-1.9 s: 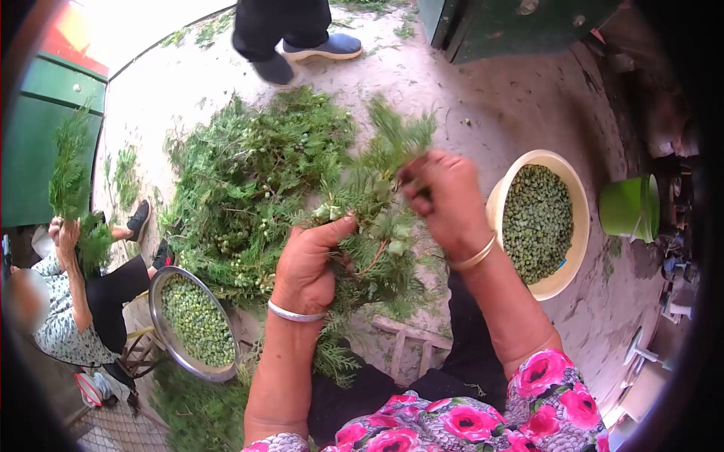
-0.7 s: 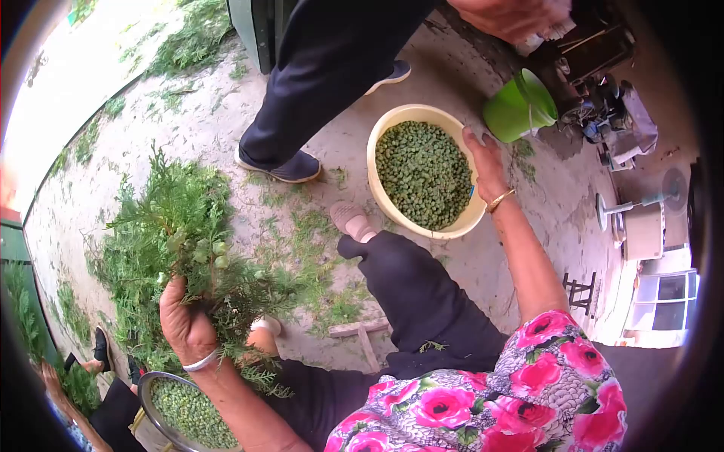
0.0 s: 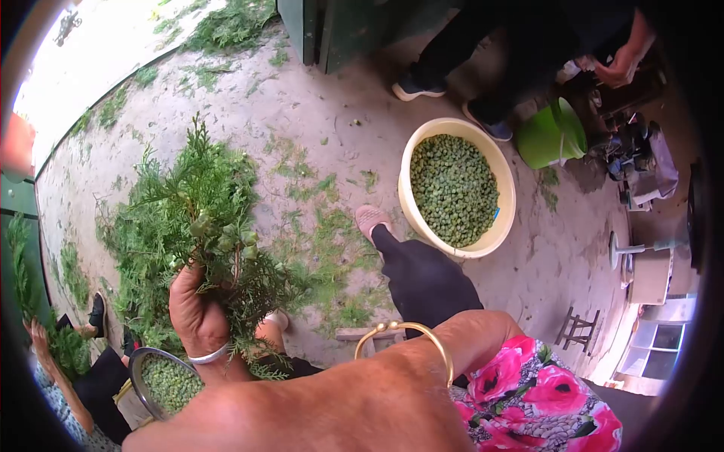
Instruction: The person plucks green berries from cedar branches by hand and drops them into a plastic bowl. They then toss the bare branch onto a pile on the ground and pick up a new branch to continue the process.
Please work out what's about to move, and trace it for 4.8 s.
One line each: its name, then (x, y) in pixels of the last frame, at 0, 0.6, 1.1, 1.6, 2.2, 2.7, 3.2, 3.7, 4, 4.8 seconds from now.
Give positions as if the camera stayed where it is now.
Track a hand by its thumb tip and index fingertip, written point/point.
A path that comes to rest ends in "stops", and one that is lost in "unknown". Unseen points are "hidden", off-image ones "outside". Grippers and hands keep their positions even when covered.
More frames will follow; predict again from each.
leafy cedar branch: (224, 246) (221, 244) (230, 241) (248, 242) (224, 247) (253, 234) (231, 235) (250, 246) (254, 234) (254, 238)
left hand: (192, 256)/(200, 247) (194, 257)/(203, 249) (211, 253)/(220, 235) (229, 253)/(233, 234) (214, 263)/(224, 240) (240, 251)/(247, 236) (222, 255)/(223, 234) (232, 251)/(236, 235) (238, 249)/(239, 230) (231, 259)/(242, 239)
right hand: outside/(161, 409) (189, 451)/(165, 409) (242, 203)/(237, 196) (245, 216)/(239, 201) (290, 152)/(267, 149) (251, 217)/(257, 213) (251, 219)/(261, 238) (250, 227)/(247, 221) (266, 206)/(264, 193) (264, 198)/(262, 205)

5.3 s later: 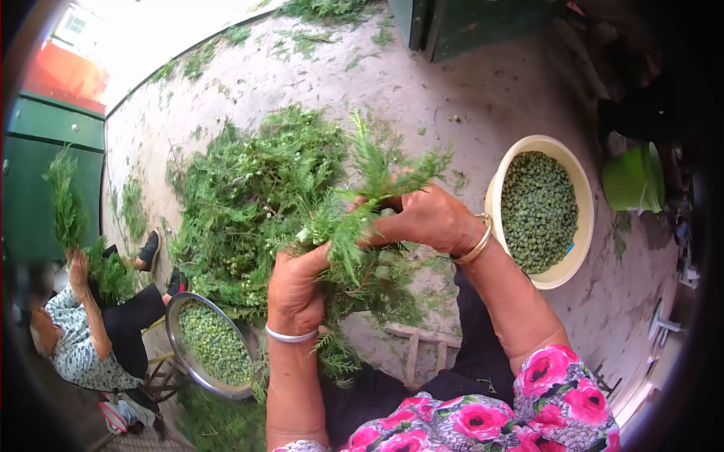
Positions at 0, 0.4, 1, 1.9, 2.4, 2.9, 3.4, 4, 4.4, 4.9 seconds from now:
leafy cedar branch: (356, 235) (357, 239) (321, 221) (327, 232) (337, 232) (330, 227) (354, 216) (363, 222) (361, 216) (392, 227)
handful of green berries: hidden hidden (452, 148) hidden hidden (382, 198) (413, 208) (409, 220) (459, 190) (589, 194)
left hand: (336, 247)/(337, 220) (333, 245)/(336, 224) (323, 236)/(322, 230) (343, 235)/(350, 235) (352, 243)/(359, 234) (337, 237)/(337, 231) (357, 217)/(356, 212) (383, 234)/(385, 230) (372, 227)/(354, 220) (390, 230)/(376, 229)
right hand: (368, 231)/(355, 211) (378, 191)/(385, 197) (444, 109)/(438, 126) (345, 230)/(347, 213) (351, 230)/(353, 212) (389, 200)/(368, 183) (421, 210)/(402, 194) (417, 226)/(404, 214) (471, 178)/(449, 169) (590, 186)/(585, 179)

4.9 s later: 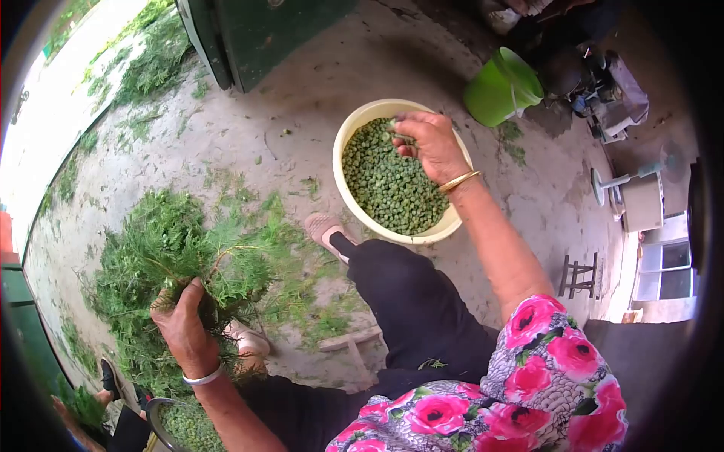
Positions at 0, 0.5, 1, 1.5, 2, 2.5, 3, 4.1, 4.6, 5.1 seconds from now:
leafy cedar branch: (198, 277) (205, 271) (195, 275) (228, 279) (263, 298) (237, 279) (178, 257) hidden hidden hidden
left hand: (196, 281)/(188, 284) (200, 280)/(185, 279) (210, 291)/(192, 280) (233, 284)/(230, 279) (265, 296)/(267, 292) (237, 288)/(240, 308) (179, 277)/(168, 251) (163, 275)/(167, 266) (185, 269)/(163, 249) (187, 272)/(178, 262)
right hand: (395, 125)/(392, 122) (345, 183)/(340, 167) (201, 283)/(197, 267) (227, 271)/(222, 262) (248, 269)/(255, 273) (386, 182)/(380, 168) (346, 225)/(346, 206) (184, 255)/(183, 229) (184, 249)/(172, 231) (187, 244)/(172, 230)

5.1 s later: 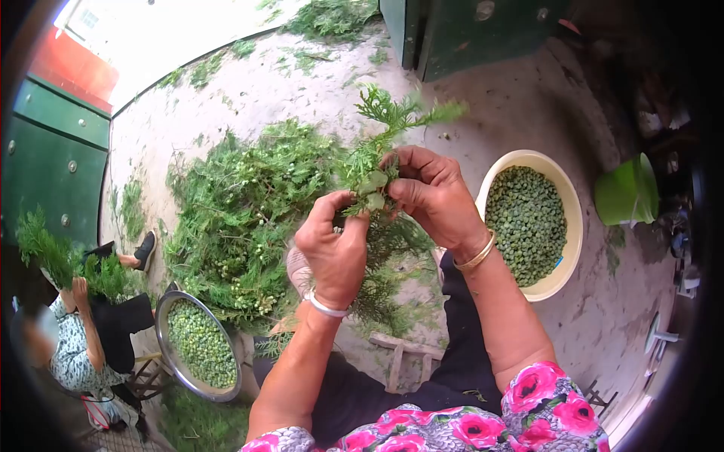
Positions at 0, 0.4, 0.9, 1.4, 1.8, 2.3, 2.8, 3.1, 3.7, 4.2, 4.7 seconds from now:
leafy cedar branch: (371, 203) (370, 204) (364, 202) (373, 205) (364, 201) (366, 199) (358, 203) (366, 202) (388, 206) (369, 194) (340, 205)
handful of green berries: hidden hidden hidden hidden hidden hidden (398, 210) (393, 218) hidden hidden (511, 181)
left hand: (357, 210)/(352, 196) (381, 221)/(371, 212) (364, 214)/(360, 203) (362, 212)/(360, 205) (350, 203)/(345, 188) (355, 207)/(354, 193) (341, 208)/(341, 195) (354, 207)/(348, 190) (369, 216)/(373, 197) (336, 207)/(342, 188) (323, 194)/(316, 180)
right hand: (391, 187)/(381, 167) (385, 188)/(380, 167) (380, 189)/(383, 176) (413, 162)/(406, 163) (368, 201)/(374, 191) (375, 191)/(380, 188) (402, 203)/(386, 195) (381, 196)/(376, 201) (378, 200)/(388, 198) (385, 201)/(388, 209) (517, 165)/(508, 160)

